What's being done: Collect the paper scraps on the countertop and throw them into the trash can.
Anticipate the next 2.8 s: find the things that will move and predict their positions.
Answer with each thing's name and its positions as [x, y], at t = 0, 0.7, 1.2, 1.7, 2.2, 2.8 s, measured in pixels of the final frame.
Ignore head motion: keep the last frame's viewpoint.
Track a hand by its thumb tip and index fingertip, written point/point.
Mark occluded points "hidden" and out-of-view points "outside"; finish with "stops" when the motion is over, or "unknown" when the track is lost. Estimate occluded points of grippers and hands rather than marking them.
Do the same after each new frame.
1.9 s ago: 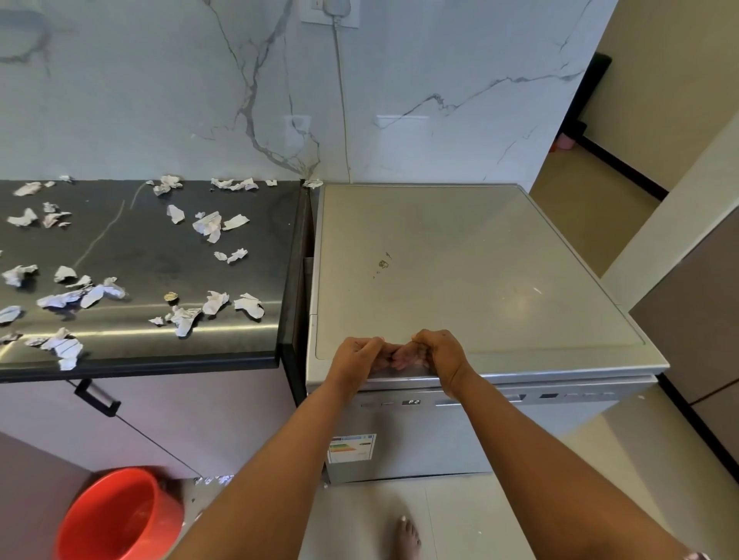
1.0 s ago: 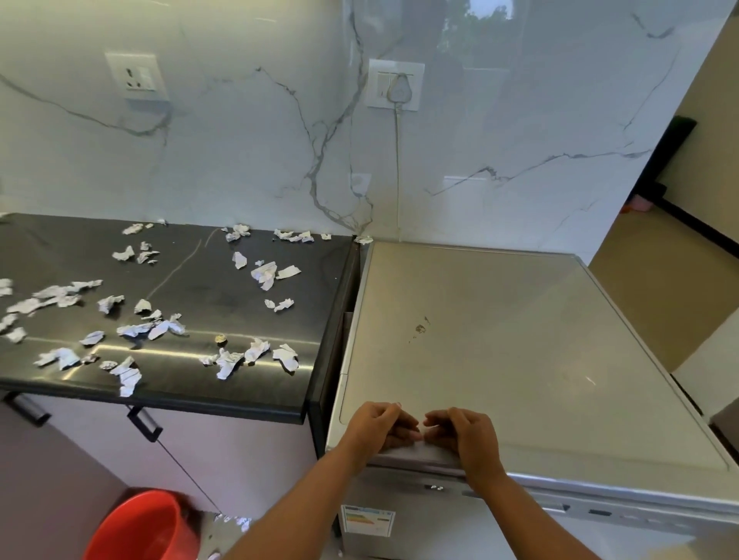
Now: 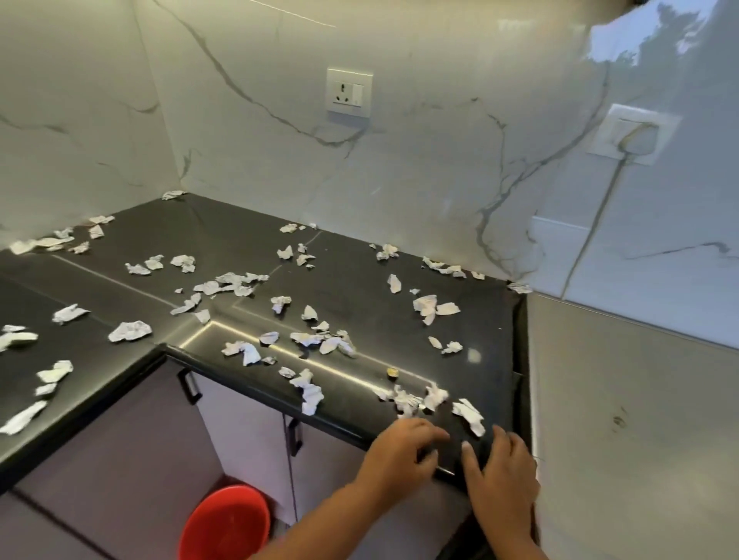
pile of white paper scraps: [408, 401] [325, 337] [286, 288] [286, 286] [267, 287] [274, 285]
left hand: [434, 451]/[446, 434] [302, 348]/[311, 327] [285, 290]/[280, 282] [280, 284]/[272, 274] [282, 272]/[280, 282] [291, 282]/[278, 271]
right hand: [464, 444]/[490, 438] [316, 352]/[360, 336] [284, 308]/[305, 287] [290, 310]/[306, 311] [333, 300]/[343, 285] [347, 302]/[361, 289]

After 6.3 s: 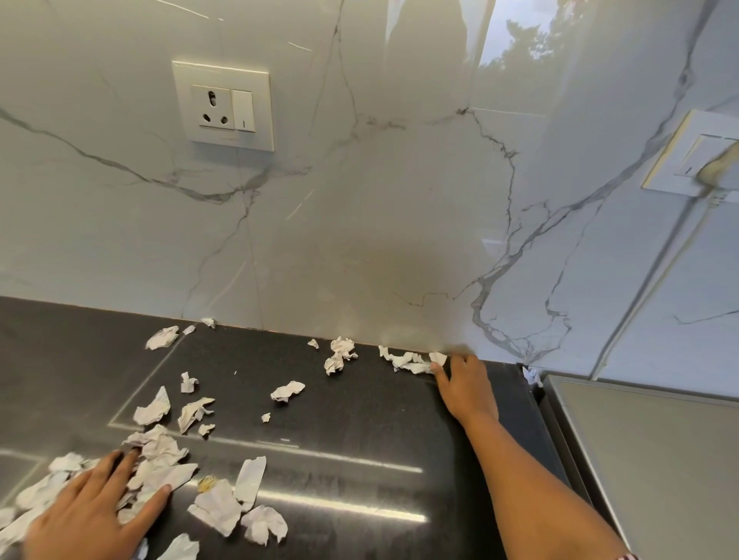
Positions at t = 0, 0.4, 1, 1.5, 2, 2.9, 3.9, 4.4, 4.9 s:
pile of white paper scraps: hidden [146, 478] [177, 461] [199, 451] [225, 469] [189, 481] [188, 488] [159, 485] [159, 485]
right hand: [428, 364]/[443, 356] [322, 384]/[334, 360] [275, 370]/[296, 352] [219, 430]/[218, 418] [264, 537]/[247, 524] outside outside outside outside

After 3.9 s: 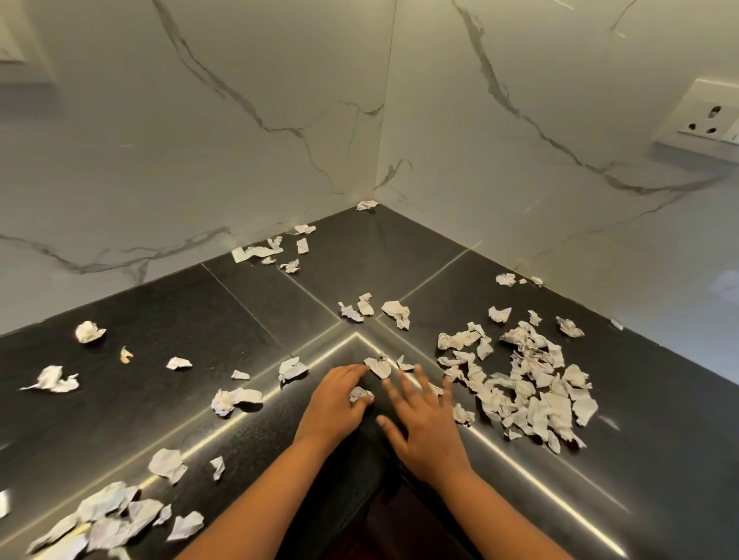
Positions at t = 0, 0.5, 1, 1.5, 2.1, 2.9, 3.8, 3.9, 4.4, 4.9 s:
pile of white paper scraps: [531, 387] [510, 374] [510, 374] [510, 374] [510, 374] [510, 374] [510, 374] [494, 376] [459, 364] [455, 362]
left hand: [369, 394]/[368, 363] [333, 380]/[333, 353] [293, 517]/[288, 478] [298, 464]/[287, 451] [283, 453]/[250, 422] [257, 432]/[183, 421] [249, 415]/[184, 373] [227, 410]/[171, 379] [207, 415]/[148, 378] [145, 362]/[75, 350]
right hand: [381, 415]/[387, 380] [374, 429]/[377, 404] [368, 422]/[360, 400] [379, 400]/[386, 397] [386, 402]/[388, 411] [373, 397]/[387, 409] [275, 435]/[280, 398] [316, 401]/[328, 365] [248, 431]/[246, 406] [314, 363]/[331, 340]

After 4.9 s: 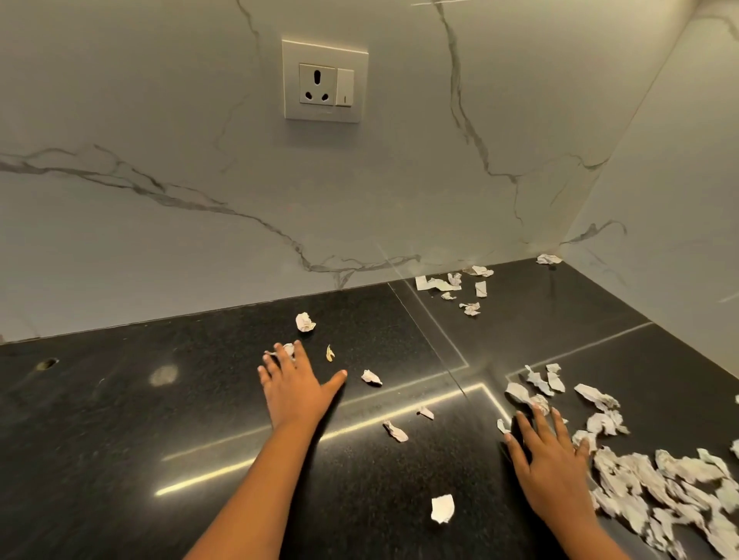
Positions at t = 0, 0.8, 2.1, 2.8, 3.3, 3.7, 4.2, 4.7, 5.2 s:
pile of white paper scraps: [652, 485] [674, 502] outside [714, 533] [677, 506] [655, 504] [634, 479] stops
left hand: [350, 368]/[300, 337] [496, 469]/[469, 403] [528, 424]/[481, 377] [557, 470]/[500, 383] [713, 524]/[636, 411] [665, 430]/[624, 396] [610, 397]/[582, 375] [601, 397]/[574, 381] [619, 395]/[590, 368]
right hand: [508, 430]/[519, 407] [513, 437]/[519, 408] [500, 455]/[504, 409] [724, 520]/[728, 492] outside outside outside outside outside

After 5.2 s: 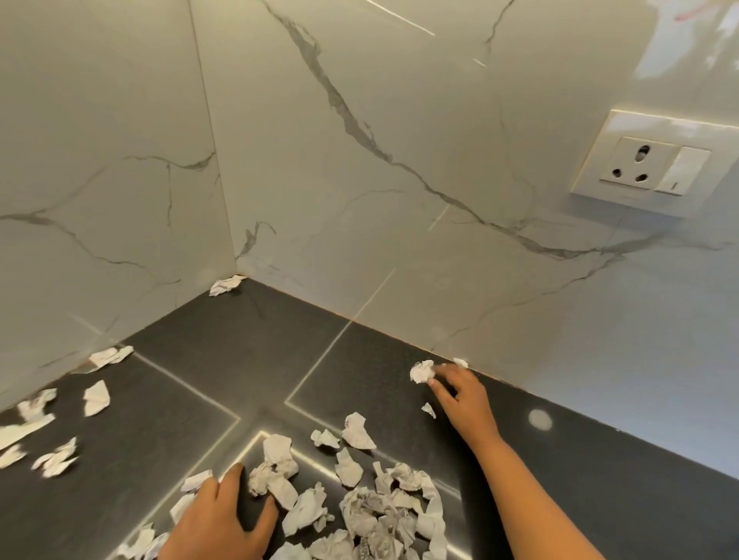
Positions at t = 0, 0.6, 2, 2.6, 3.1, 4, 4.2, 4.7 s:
pile of white paper scraps: [369, 514] outside outside outside outside outside [301, 559] [303, 509]
long white paper strip: [23, 431] [23, 431] [23, 431] [23, 431] [2, 437] [172, 479] hidden hidden
left hand: [283, 486]/[252, 455] [276, 493]/[247, 477] outside/[184, 559] [189, 526]/[150, 471] [54, 451]/outside [168, 555]/[174, 470] [142, 490]/[127, 426] [147, 408]/[127, 365]
right hand: [428, 378]/[431, 362] [353, 484]/[340, 471] outside outside outside outside/[244, 493] [236, 555]/[249, 506] [249, 554]/[256, 528]

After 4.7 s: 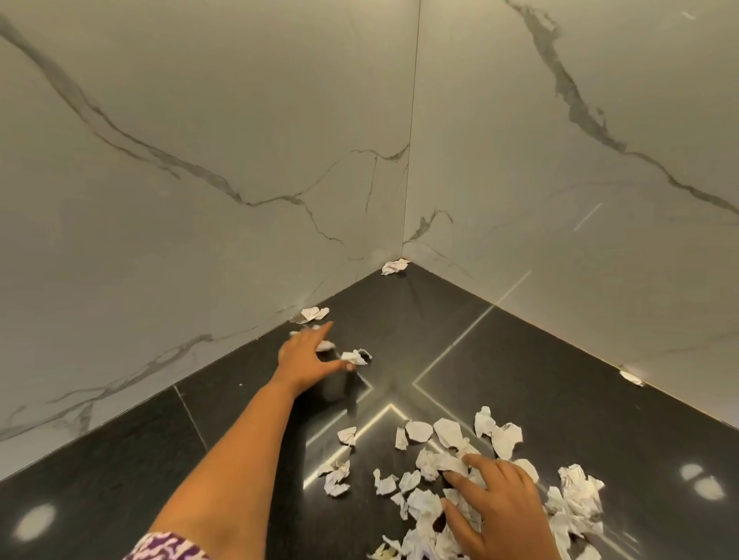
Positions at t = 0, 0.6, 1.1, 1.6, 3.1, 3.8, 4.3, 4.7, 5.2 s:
pile of white paper scraps: [473, 496] [473, 496] [473, 496] [473, 496] hidden hidden outside outside outside
left hand: [359, 361]/[333, 323] [383, 332]/[383, 316] unknown
right hand: [444, 508]/[445, 489] [439, 469]/[441, 467] unknown

